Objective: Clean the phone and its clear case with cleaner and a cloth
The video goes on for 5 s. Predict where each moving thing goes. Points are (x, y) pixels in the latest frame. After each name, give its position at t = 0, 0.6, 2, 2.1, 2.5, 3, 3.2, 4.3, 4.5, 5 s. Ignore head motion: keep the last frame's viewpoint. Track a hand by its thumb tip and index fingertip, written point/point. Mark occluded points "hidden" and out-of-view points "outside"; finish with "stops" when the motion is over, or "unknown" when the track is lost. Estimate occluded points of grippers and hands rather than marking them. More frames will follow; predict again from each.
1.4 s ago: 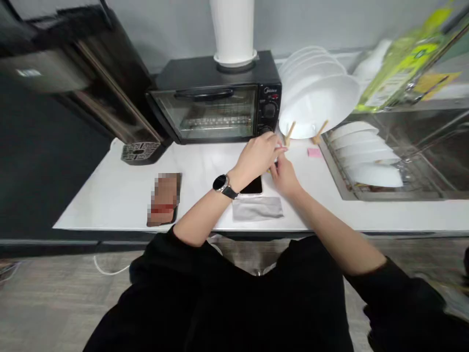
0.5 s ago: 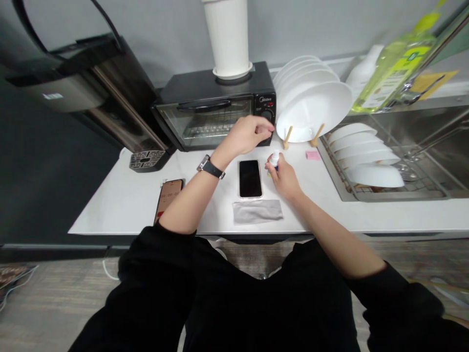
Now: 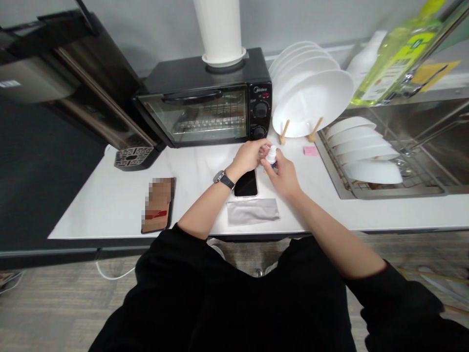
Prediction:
small white spray bottle: (272, 156) (270, 162) (270, 162) (270, 162) (270, 162) (270, 162) (270, 162) (270, 162) (270, 162) (281, 204)
light gray cleaning cloth: (253, 211) (253, 211) (250, 214) (251, 218) (251, 216) (252, 217) (252, 217) (247, 216) (247, 219) (247, 214)
left hand: (264, 158)/(274, 151) (234, 179)/(234, 179) (237, 236)/(242, 235) (236, 247)/(241, 246) (232, 250)/(236, 252) (231, 252)/(236, 239) (233, 256)/(240, 241) (232, 203)/(245, 191) (237, 207)/(248, 203) (235, 203)/(246, 200)
right hand: (261, 161)/(264, 154) (287, 189)/(285, 188) (264, 220)/(260, 216) (270, 227)/(268, 229) (258, 238)/(244, 231) (251, 239)/(236, 226) (252, 240)/(241, 230) (290, 186)/(289, 171) (264, 166)/(276, 145) (274, 192)/(266, 181)

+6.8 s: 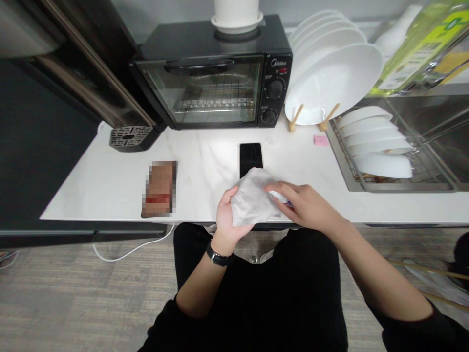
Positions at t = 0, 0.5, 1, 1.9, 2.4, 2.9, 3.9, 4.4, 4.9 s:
small white spray bottle: (284, 200) (297, 151) (293, 143) stops
light gray cleaning cloth: (254, 198) (255, 198) (257, 201) (264, 200) stops
black-screen smartphone: (251, 158) (251, 158) (251, 158) (251, 158) (256, 150) (255, 151) (253, 161) (255, 161) (253, 169)
left hand: (240, 187)/(254, 181) (241, 188)/(253, 181) (242, 188)/(256, 177) (236, 186)/(228, 166) (266, 162)/(249, 134) (251, 169)/(254, 134) (256, 175)/(257, 142) (257, 178)/(259, 142) (254, 185)/(260, 152)
right hand: (274, 201)/(263, 190) (289, 160)/(302, 124) (304, 151)/(315, 137) (279, 179)/(278, 165) (274, 174)/(269, 164) (278, 161)/(274, 153) (268, 172)/(265, 163) (268, 169)/(268, 164) (278, 157)/(267, 156)

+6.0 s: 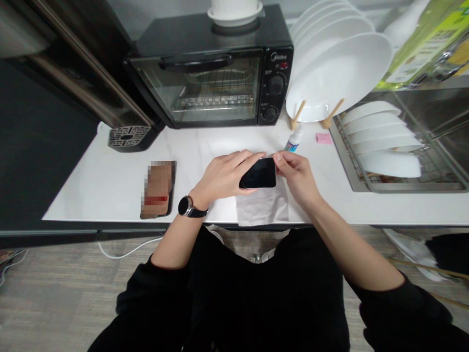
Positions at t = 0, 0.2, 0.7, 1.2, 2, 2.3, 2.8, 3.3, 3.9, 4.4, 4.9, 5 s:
light gray cleaning cloth: (262, 204) (262, 204) (262, 204) (262, 204) (262, 204) (262, 204) (262, 204) (262, 204) (262, 204) (284, 189) (265, 169) (259, 188)
black-screen smartphone: (254, 174) (256, 174) (252, 172) (256, 171) (239, 136) (245, 139) (249, 144) (249, 145) (241, 150) stops
clear phone case: (270, 156) (271, 156) (266, 155) (268, 153) (269, 175) (280, 178) (280, 178) (280, 177) (238, 177) (249, 187) (255, 186) (254, 178)
left hand: (258, 188)/(264, 155) (259, 186)/(265, 152) (265, 193)/(262, 153) (266, 185)/(263, 154) (260, 151)/(244, 107) (252, 153)/(243, 126) (258, 157)/(253, 134) (259, 157)/(254, 138) (237, 171)/(248, 159) (235, 179)/(249, 167) (249, 177)/(264, 168) (245, 174)/(258, 164)
right hand: (273, 154)/(272, 170) (275, 151)/(274, 170) (265, 150)/(263, 164) (267, 146)/(268, 164) (296, 152)/(291, 164) (307, 160)/(302, 170) (309, 161)/(304, 171) (308, 161)/(303, 172) (291, 171)/(281, 167) (290, 181)/(288, 181) (246, 209)/(248, 169) (243, 236)/(242, 191)

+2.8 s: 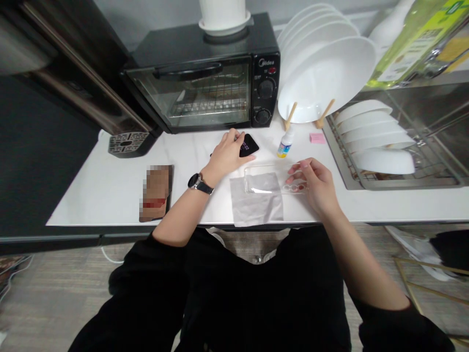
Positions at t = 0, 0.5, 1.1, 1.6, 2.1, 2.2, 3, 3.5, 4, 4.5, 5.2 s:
light gray cleaning cloth: (257, 200) (257, 200) (257, 200) (274, 188) (257, 170) (253, 189) (257, 197) (256, 201) (256, 172) (260, 204) (253, 168)
black-screen smartphone: (244, 146) (244, 147) (236, 152) stops
clear phone case: (274, 178) (274, 178) (232, 179) (244, 188) (250, 187) (249, 179) (253, 186) (250, 186) (247, 185) (250, 185) (246, 185)
left hand: (253, 158)/(247, 136) (254, 158)/(250, 140) (230, 173)/(242, 161) (230, 180)/(244, 169) (244, 178)/(259, 169) (239, 175)/(253, 165) (240, 174)/(248, 162) (235, 173)/(242, 161) (240, 173)/(252, 162) (235, 173)/(240, 159) (238, 172)/(245, 160)
right hand: (300, 160)/(297, 170) (299, 161)/(297, 171) (282, 171)/(274, 168) (281, 181)/(279, 181) (241, 210)/(242, 170) (239, 236)/(237, 192) (245, 253)/(244, 203) (235, 264)/(240, 209) (232, 209)/(240, 170) (237, 259)/(243, 211) (222, 212)/(240, 170)

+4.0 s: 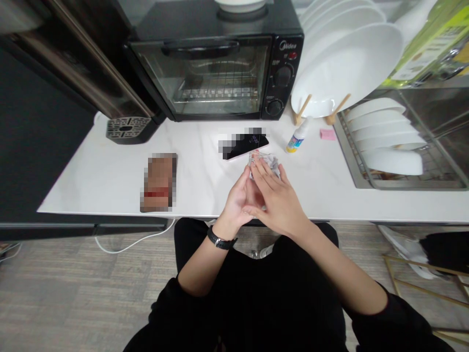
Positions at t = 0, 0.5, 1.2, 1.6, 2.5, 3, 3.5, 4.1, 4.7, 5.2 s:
light gray cleaning cloth: (268, 164) (270, 198) (265, 161) (268, 198) (263, 178) (268, 181) (261, 171) (268, 178) (264, 181) (269, 188)
left hand: (249, 165)/(261, 155) (244, 165)/(249, 151) (247, 165)/(254, 152) (242, 166)/(248, 151) (241, 165)/(247, 153) (244, 166)/(249, 153) (242, 167)/(247, 155) (245, 166)/(252, 153) stops
right hand: (240, 202)/(250, 162) (245, 253)/(252, 205) (230, 205)/(249, 162) (239, 254)/(251, 202) (229, 226)/(244, 181) (238, 218)/(258, 181) (227, 216)/(245, 174) (239, 211)/(261, 176) (227, 227)/(246, 183) (242, 225)/(261, 186)

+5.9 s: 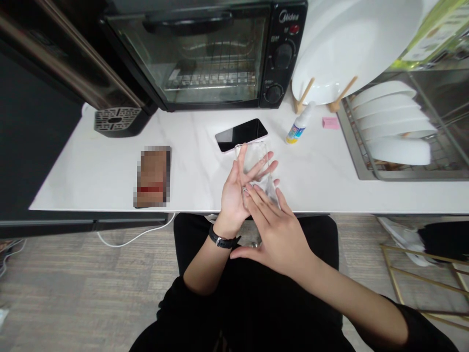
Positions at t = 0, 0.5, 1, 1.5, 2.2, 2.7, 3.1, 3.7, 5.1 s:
light gray cleaning cloth: (265, 190) (264, 167) (261, 159) (265, 189) (265, 155) (259, 184) (262, 195) (262, 167) (261, 155)
right hand: (227, 247)/(244, 193) (235, 203)/(258, 167) (221, 208)/(243, 161) (233, 246)/(255, 192) (232, 187)/(253, 151) (239, 227)/(242, 194) (249, 230)/(252, 200) (239, 199)/(253, 166) (231, 193)/(248, 154)

